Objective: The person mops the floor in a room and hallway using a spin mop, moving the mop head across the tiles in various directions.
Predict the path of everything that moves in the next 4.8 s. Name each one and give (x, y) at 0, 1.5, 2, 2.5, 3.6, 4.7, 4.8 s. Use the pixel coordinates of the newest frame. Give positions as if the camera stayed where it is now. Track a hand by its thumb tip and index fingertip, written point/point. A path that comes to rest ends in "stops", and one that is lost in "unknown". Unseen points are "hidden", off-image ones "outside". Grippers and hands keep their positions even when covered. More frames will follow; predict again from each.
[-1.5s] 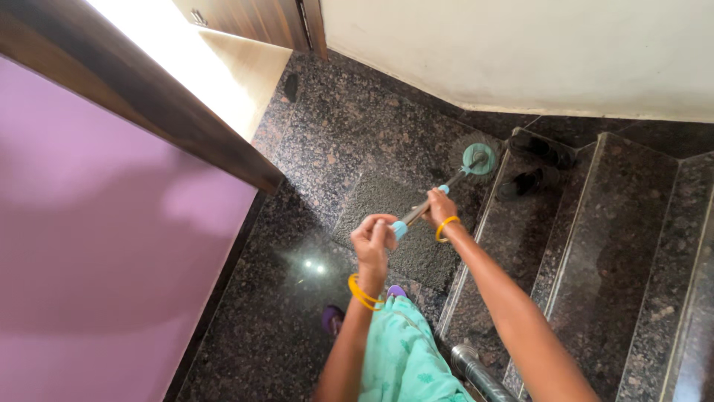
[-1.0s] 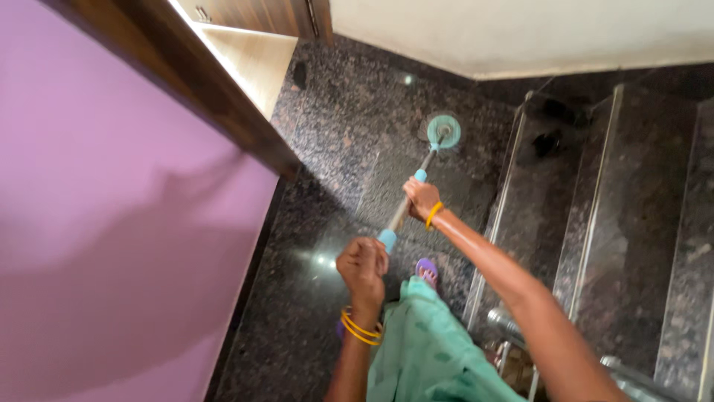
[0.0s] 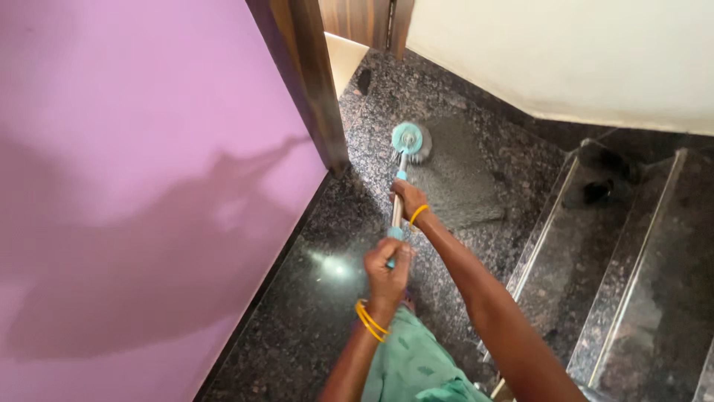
teal spin mop with steel handle: (402, 175) (378, 209) (400, 220) (437, 182) (434, 165) (434, 158) (427, 160)
grey doormat: (448, 172) (415, 132) (415, 132) (415, 132) (393, 100) (396, 93) (396, 93)
left hand: (404, 242)/(407, 249) (351, 223)/(359, 233) (362, 247)/(376, 255) (401, 216)/(409, 227) (406, 208)/(414, 222) (396, 197)/(402, 205) (381, 196)/(389, 204)
right hand: (391, 195)/(393, 191) (362, 210)/(367, 205) (394, 220)/(391, 210) (415, 199)/(421, 198) (419, 186)/(421, 184) (417, 182)/(419, 179) (407, 180)/(410, 179)

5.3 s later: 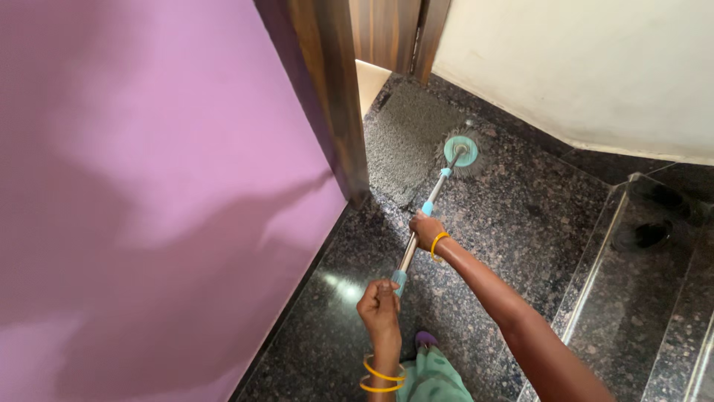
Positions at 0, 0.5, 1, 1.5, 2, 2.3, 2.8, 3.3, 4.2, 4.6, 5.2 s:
teal spin mop with steel handle: (427, 209) (428, 231) (442, 211) (524, 202) (583, 221) (576, 245) (518, 386) outside (451, 326) outside outside
left hand: (385, 282)/(395, 289) (383, 308)/(396, 319) (369, 262)/(381, 273) (462, 234)/(470, 246) (527, 250)/(532, 263) (517, 258)/(520, 275) (447, 380)/(443, 398) outside outside outside outside
right hand: (413, 235)/(413, 231) (411, 259)/(414, 252) (412, 237)/(416, 231) (489, 223)/(490, 220) (543, 246)/(546, 237) (522, 251)/(528, 249) (466, 341)/(469, 345) (446, 372)/(450, 369) (419, 328)/(421, 322) outside/(318, 398) outside

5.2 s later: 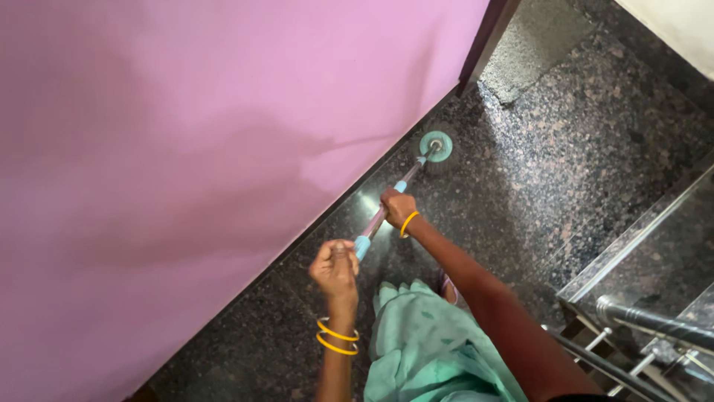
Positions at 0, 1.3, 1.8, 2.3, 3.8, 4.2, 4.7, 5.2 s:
teal spin mop with steel handle: (400, 188) (569, 168) (463, 206) (317, 259) (558, 267) (489, 269) (331, 284) (340, 281)
left hand: (340, 243)/(351, 248) (519, 198)/(527, 208) (405, 246)/(413, 254) (211, 331)/(225, 334) (505, 286)/(506, 298) (423, 304)/(427, 313) (217, 324)/(225, 335) (234, 312)/(239, 323)
right hand: (382, 206)/(384, 202) (534, 193)/(537, 185) (438, 223)/(440, 219) (308, 269)/(309, 261) (521, 270)/(524, 264) (455, 272)/(459, 268) (312, 283)/(317, 278) (327, 274)/(327, 272)

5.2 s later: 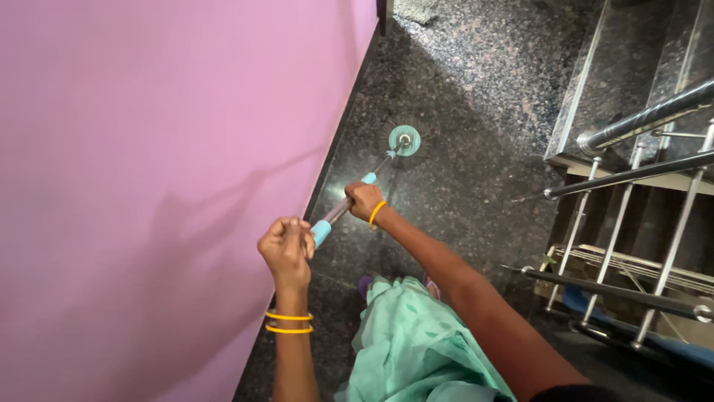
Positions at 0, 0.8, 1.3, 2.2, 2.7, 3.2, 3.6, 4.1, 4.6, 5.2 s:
teal spin mop with steel handle: (369, 179) (504, 165) (529, 190) (522, 222) (487, 276) (524, 265) (500, 258) (468, 217) (370, 251) outside
left hand: (294, 217)/(305, 227) (464, 181)/(468, 194) (469, 182)/(472, 195) (468, 217)/(467, 232) (419, 279)/(420, 292) (467, 285)/(468, 297) (441, 271)/(444, 280) (423, 278)/(430, 286) (318, 347)/(331, 349) outside
right hand: (351, 202)/(350, 200) (475, 180)/(472, 176) (485, 198)/(486, 194) (478, 223)/(480, 221) (446, 268)/(450, 266) (485, 266)/(489, 259) (452, 258)/(459, 255) (436, 238)/(439, 232) (358, 270)/(358, 266) outside

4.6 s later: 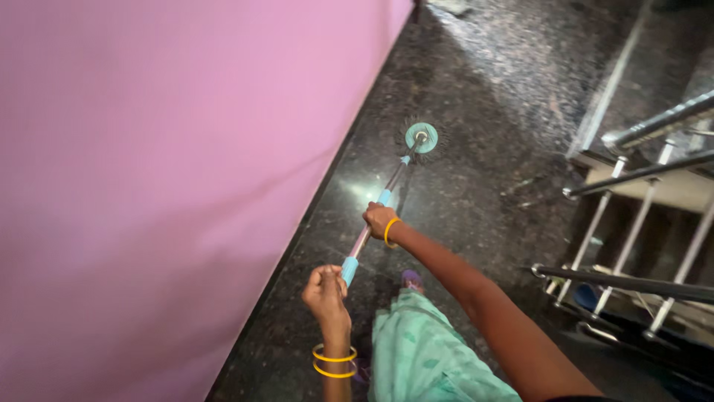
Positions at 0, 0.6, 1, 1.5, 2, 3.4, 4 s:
teal spin mop with steel handle: (385, 198) (268, 340) (280, 300) (347, 211) (351, 235) (311, 386) (428, 293)
left hand: (327, 267)/(339, 271) outside outside (326, 282)/(336, 287) (324, 316)/(335, 318) outside (390, 368)/(401, 375)
right hand: (369, 226)/(370, 222) (271, 359)/(270, 352) (290, 316)/(288, 310) (352, 231)/(349, 228) (353, 253)/(353, 250) (313, 381)/(311, 377) (414, 292)/(410, 288)

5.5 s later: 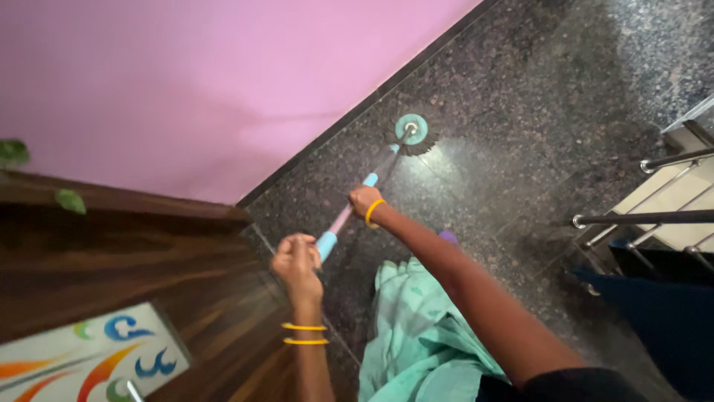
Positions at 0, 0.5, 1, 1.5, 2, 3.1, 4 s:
teal spin mop with steel handle: (370, 180) (408, 183) (525, 179) (541, 196) (405, 193) (519, 242) (479, 271)
left hand: (299, 236)/(310, 242) (327, 218)/(334, 225) (463, 189)/(468, 200) (479, 193)/(485, 203) (324, 236)/(333, 241) (443, 214)/(445, 229) (402, 272)/(405, 284)
right hand: (355, 205)/(356, 202) (387, 202)/(387, 199) (492, 191)/(492, 190) (499, 212)/(502, 209) (379, 215)/(382, 213) (469, 236)/(471, 234) (431, 262)/(437, 260)

